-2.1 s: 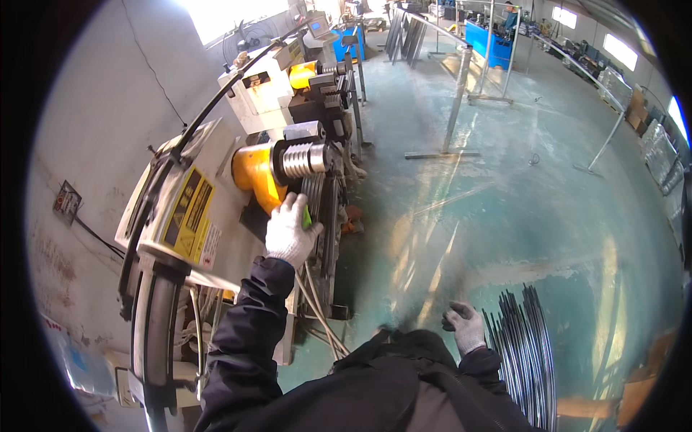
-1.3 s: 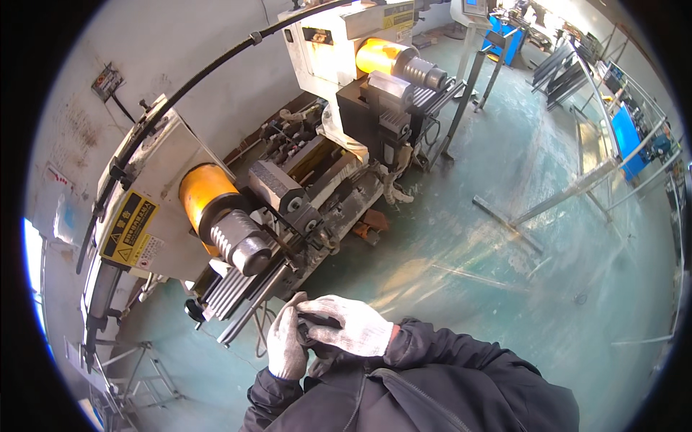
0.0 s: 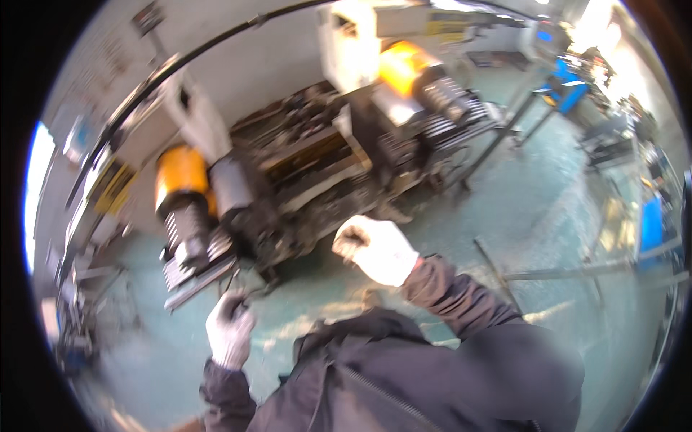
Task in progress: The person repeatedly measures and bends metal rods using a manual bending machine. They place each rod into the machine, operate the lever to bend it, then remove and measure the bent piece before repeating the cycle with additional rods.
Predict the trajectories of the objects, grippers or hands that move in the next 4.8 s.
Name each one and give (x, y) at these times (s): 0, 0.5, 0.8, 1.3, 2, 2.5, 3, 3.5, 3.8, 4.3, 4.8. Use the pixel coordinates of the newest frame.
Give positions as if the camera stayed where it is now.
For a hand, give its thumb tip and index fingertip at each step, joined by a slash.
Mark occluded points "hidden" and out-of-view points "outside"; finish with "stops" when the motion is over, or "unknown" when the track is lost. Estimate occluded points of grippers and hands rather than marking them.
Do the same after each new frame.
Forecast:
green tape measure: (237, 309) (280, 312) (284, 311) (283, 307) (284, 317) (319, 262) (358, 209) (352, 205) (320, 215) (295, 212) (301, 209)
left hand: (247, 315)/(245, 298) (292, 316)/(272, 272) (296, 319)/(283, 275) (296, 321)/(283, 278) (303, 330)/(294, 291) (234, 317)/(233, 314) (231, 289)/(229, 287) (232, 281)/(231, 279) (208, 294)/(204, 294) (186, 277)/(183, 278) (188, 276)/(185, 275)
right hand: (338, 247)/(340, 244) (290, 304)/(287, 295) (297, 308)/(290, 300) (308, 291)/(310, 281) (290, 317)/(295, 309) (424, 188)/(418, 192) (482, 127)/(478, 126) (475, 121)/(477, 119) (485, 118)/(484, 116) stops

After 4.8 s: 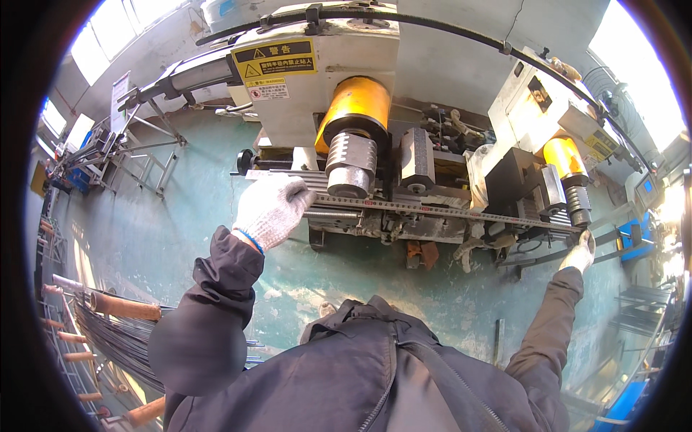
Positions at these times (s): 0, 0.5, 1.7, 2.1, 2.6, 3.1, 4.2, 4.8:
green tape measure: (438, 211) (406, 269) (186, 229) (170, 207) (168, 186) (183, 181) (203, 212) (258, 302)
left hand: (309, 196)/(303, 193) (296, 263)/(289, 262) (183, 226)/(183, 232) (175, 208)/(174, 209) (170, 188)/(168, 187) (183, 179)/(180, 180) (201, 208)/(201, 207) (250, 279)/(254, 275)
right hand: (588, 230)/(586, 228) (548, 255)/(547, 255) (255, 220)/(255, 222) (236, 188)/(236, 193) (240, 165)/(238, 168) (250, 159)/(246, 162) (211, 218)/(211, 213) (270, 344)/(277, 346)

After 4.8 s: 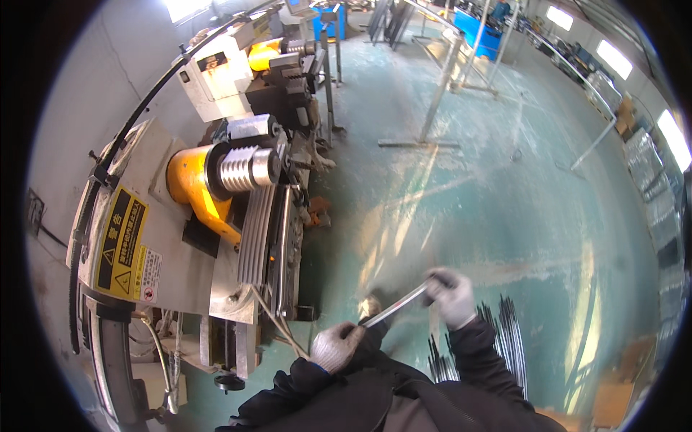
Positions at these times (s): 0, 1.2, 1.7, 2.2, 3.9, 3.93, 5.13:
green tape measure: (384, 312) (319, 92) (312, 89) (299, 125) (377, 269) (379, 281) (361, 397)
left hand: (360, 329)/(355, 331) (311, 140)/(310, 138) (307, 139)/(304, 138) (291, 190)/(288, 201) (390, 324)/(394, 334) (394, 334)/(398, 342) (405, 411)/(413, 405)
right hand: (426, 284)/(426, 278) (323, 57)/(319, 57) (315, 58)/(312, 59) (317, 55)/(314, 55) (358, 207)/(359, 207) (359, 218)/(357, 218) (230, 375)/(220, 366)

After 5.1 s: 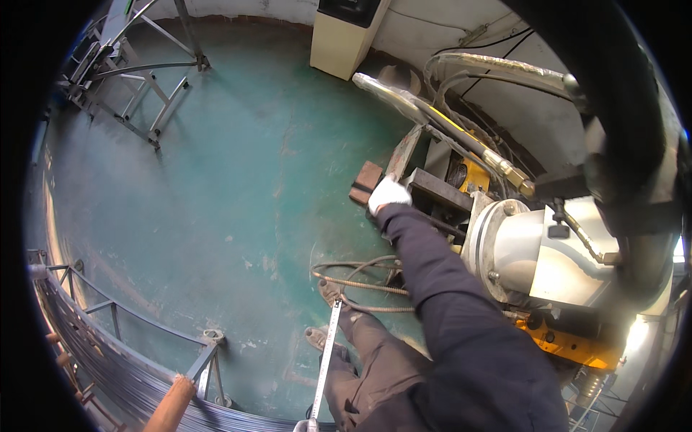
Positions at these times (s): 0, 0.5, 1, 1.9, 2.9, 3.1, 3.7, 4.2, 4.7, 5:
green tape measure: (324, 365) (314, 351) (328, 341) (363, 398) (575, 396) (583, 388) (584, 380) (570, 374) (570, 366) (570, 366)
left hand: (311, 420)/(312, 424) (294, 405)/(293, 408) (294, 397)/(292, 396) (302, 416)/(300, 415) (551, 412)/(553, 414) (563, 406)/(565, 407) (572, 403)/(572, 404) (558, 410)/(554, 408) (564, 401)/(561, 396) (564, 401)/(560, 395)
right hand: (379, 191)/(392, 179) (372, 200)/(393, 180) (367, 214)/(390, 188) (436, 371)/(418, 359) (592, 386)/(592, 379) (597, 374)/(597, 370) (598, 363)/(598, 360) stops

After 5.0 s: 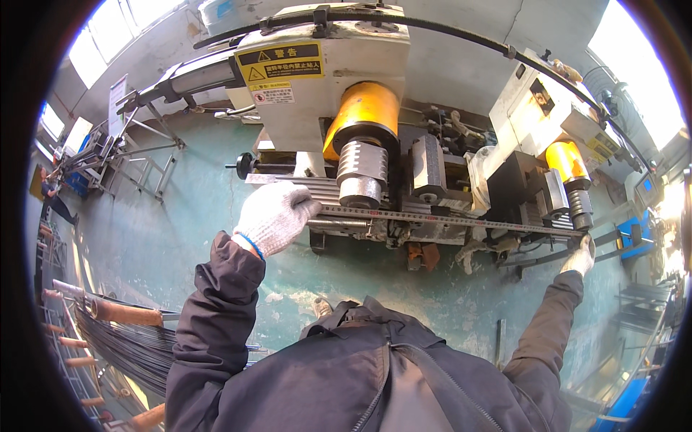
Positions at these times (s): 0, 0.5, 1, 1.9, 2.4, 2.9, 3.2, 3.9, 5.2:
green tape measure: (443, 219) (443, 219) (444, 221) (442, 219) (360, 303) (242, 317) (237, 312) (242, 272) (169, 161)
black handwheel with crank handle: (244, 165) (244, 165) (244, 165) (244, 165) (244, 165) (244, 165) (244, 165) (252, 171) (237, 153)
left hand: (316, 208)/(306, 202) (312, 206)/(306, 203) (314, 207)/(308, 202) (317, 207)/(308, 202) (268, 301)/(261, 300) (199, 343)/(198, 347) (208, 358)/(210, 366) (200, 326)/(203, 335) (171, 143)/(176, 146)
right hand: (588, 234)/(587, 231) (588, 234)/(587, 232) (588, 234)/(587, 232) (589, 234)/(587, 231) (482, 278)/(482, 279) (293, 252)/(302, 240) (242, 206)/(253, 188) (247, 163)/(255, 153) (256, 28)/(272, 15)

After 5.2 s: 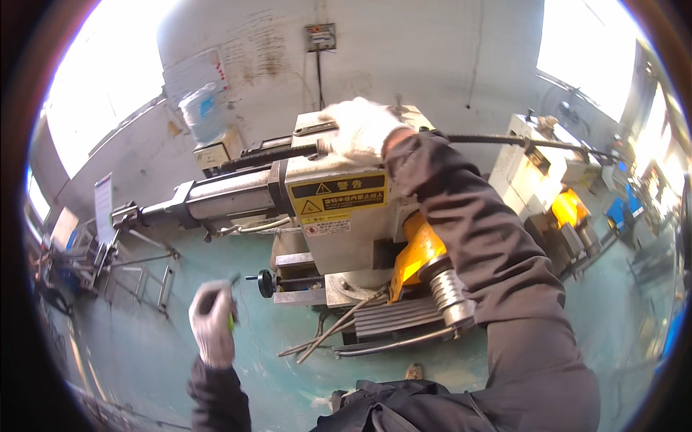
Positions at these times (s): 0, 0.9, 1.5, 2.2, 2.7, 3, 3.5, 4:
steel hex nut: (323, 147) (327, 154) (341, 153) (347, 157) (351, 156) (359, 153) stops
left hand: (226, 294)/(231, 296) (261, 140)/(260, 141) (269, 138)/(266, 141) (270, 139)/(267, 141) (272, 138)/(268, 139) (269, 136)/(267, 139) stops
right hand: (312, 155)/(320, 136) (329, 126)/(325, 128) (332, 108)/(331, 118) (340, 117)/(341, 126) (341, 117)/(342, 123) (345, 119)/(347, 130) (348, 122)/(354, 132) (350, 114)/(350, 119)

